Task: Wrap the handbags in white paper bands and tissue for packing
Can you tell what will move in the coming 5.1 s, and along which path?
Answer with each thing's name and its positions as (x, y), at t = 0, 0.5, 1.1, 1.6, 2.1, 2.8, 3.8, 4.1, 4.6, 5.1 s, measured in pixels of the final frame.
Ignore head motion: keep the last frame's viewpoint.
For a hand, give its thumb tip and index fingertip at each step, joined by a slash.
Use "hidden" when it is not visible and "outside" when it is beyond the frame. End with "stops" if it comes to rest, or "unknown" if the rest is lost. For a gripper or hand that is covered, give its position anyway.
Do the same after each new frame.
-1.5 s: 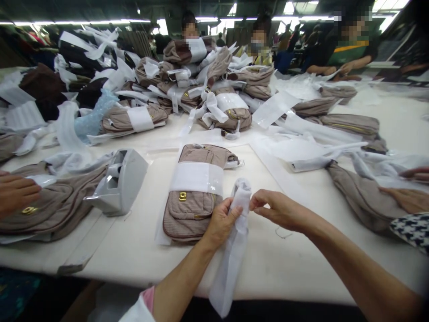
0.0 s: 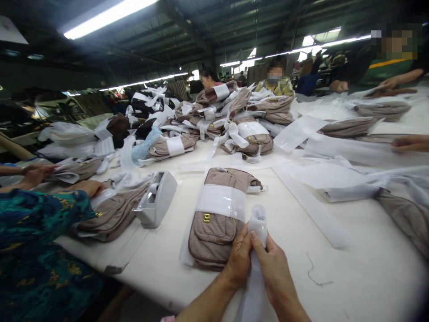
beige corduroy handbag with wrapped strap: (220, 215) (225, 224) (250, 259) (253, 257) (250, 257) (260, 275) (250, 310) outside outside (282, 313)
wide white paper band: (221, 201) (229, 206) (268, 254) (269, 259) (267, 257) (283, 265) (292, 277) (306, 290) (333, 315) (332, 279)
small white taped wrapping piece: hidden hidden (229, 193) (229, 193) (240, 201) (209, 192) (172, 297) (232, 315) (239, 296) (264, 261)
left hand: (252, 232)/(256, 220) (221, 215)/(217, 198) (213, 222)/(214, 209) (233, 211)/(233, 201) (225, 211)/(219, 193) (222, 199)/(222, 203) (215, 293)/(212, 256) outside/(247, 275) (250, 301)/(253, 249) (249, 274)/(253, 261)
right hand: (253, 235)/(253, 225) (274, 228)/(263, 232) (268, 207)/(269, 198) (241, 218)/(241, 206) (248, 205)/(245, 195) (234, 221)/(236, 228) unknown

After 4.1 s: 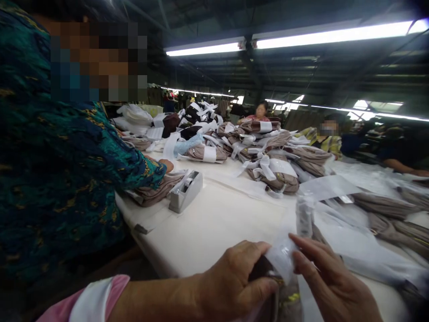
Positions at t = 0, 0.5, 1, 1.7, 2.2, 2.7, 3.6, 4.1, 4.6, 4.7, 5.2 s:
beige corduroy handbag with wrapped strap: (295, 300) (300, 306) (291, 298) (295, 308) (295, 313) (299, 302) (296, 292) (260, 280) (258, 281) (259, 284) (260, 284)
wide white paper band: (311, 301) outside (330, 303) (334, 317) (336, 308) (337, 299) (311, 281) (269, 287) (266, 289) (266, 290) (267, 293)
small white taped wrapping piece: (282, 257) (282, 251) (297, 250) (308, 268) (307, 286) (302, 265) (246, 225) (233, 214) (237, 216) stops
left hand: (278, 288)/(278, 257) (279, 269)/(282, 247) (278, 259)/(275, 259) (287, 261)/(279, 254) (287, 273)/(290, 269) (279, 254)/(274, 252) (252, 233)/(255, 231) (237, 215)/(241, 206) (257, 271)/(255, 263) (255, 265)/(256, 262) (271, 267)/(267, 268)
right hand: (300, 260)/(295, 239) (292, 252)/(287, 235) (299, 260)/(288, 243) (314, 290)/(297, 252) (317, 299)/(302, 266) unknown

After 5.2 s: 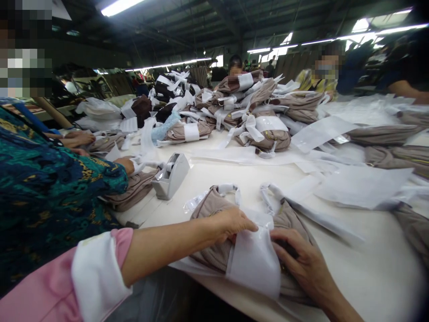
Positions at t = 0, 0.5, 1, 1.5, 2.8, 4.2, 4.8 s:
wide white paper band: (255, 257) (255, 258) (250, 252) (249, 246) (227, 279) stops
left hand: (257, 231)/(254, 233) (264, 228)/(264, 231) (270, 218)/(266, 222) (243, 298)/(242, 310) (246, 223)/(246, 215) (246, 241)/(244, 245) (244, 240)/(242, 244)
right hand: (275, 245)/(270, 239) (276, 261)/(263, 244) (266, 257)/(254, 249) (283, 270)/(264, 246) (267, 224)/(260, 216) (256, 231)/(251, 237) (258, 232)/(259, 242)

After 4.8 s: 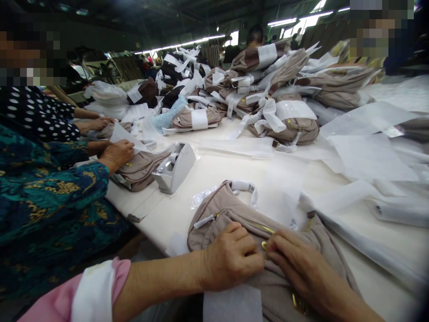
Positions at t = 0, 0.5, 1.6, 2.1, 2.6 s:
beige corduroy handbag with wrapped strap: (265, 264) (265, 262) (269, 267) (264, 260) (251, 244)
left hand: (256, 259)/(254, 263) (255, 260)/(254, 264) (255, 254)/(251, 261) (257, 253)/(255, 252) (241, 184)/(238, 172)
right hand: (275, 250)/(275, 262) (263, 242)/(261, 255) unknown

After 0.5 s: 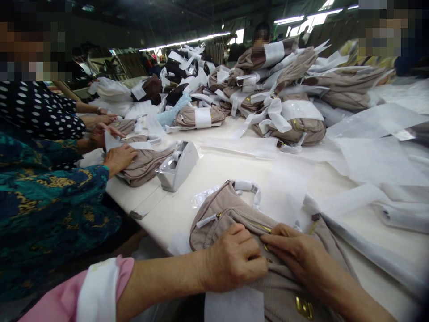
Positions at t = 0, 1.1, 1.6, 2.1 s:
beige corduroy handbag with wrapped strap: (268, 264) (272, 269) (268, 262) (255, 246)
left hand: (259, 262)/(257, 266) (259, 256)/(254, 262) (261, 255)/(259, 253) (245, 184)/(242, 172)

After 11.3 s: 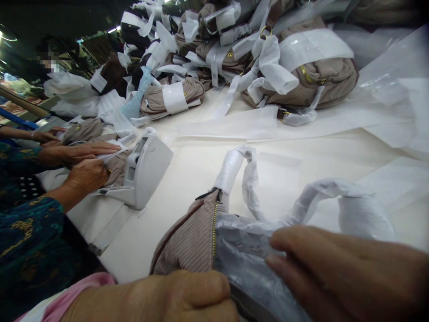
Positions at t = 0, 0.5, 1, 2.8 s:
beige corduroy handbag with wrapped strap: (228, 273) (231, 278) (245, 291) (259, 321)
right hand: (273, 264)/(276, 266) (281, 308)/(262, 297) outside (397, 310)/(391, 304)

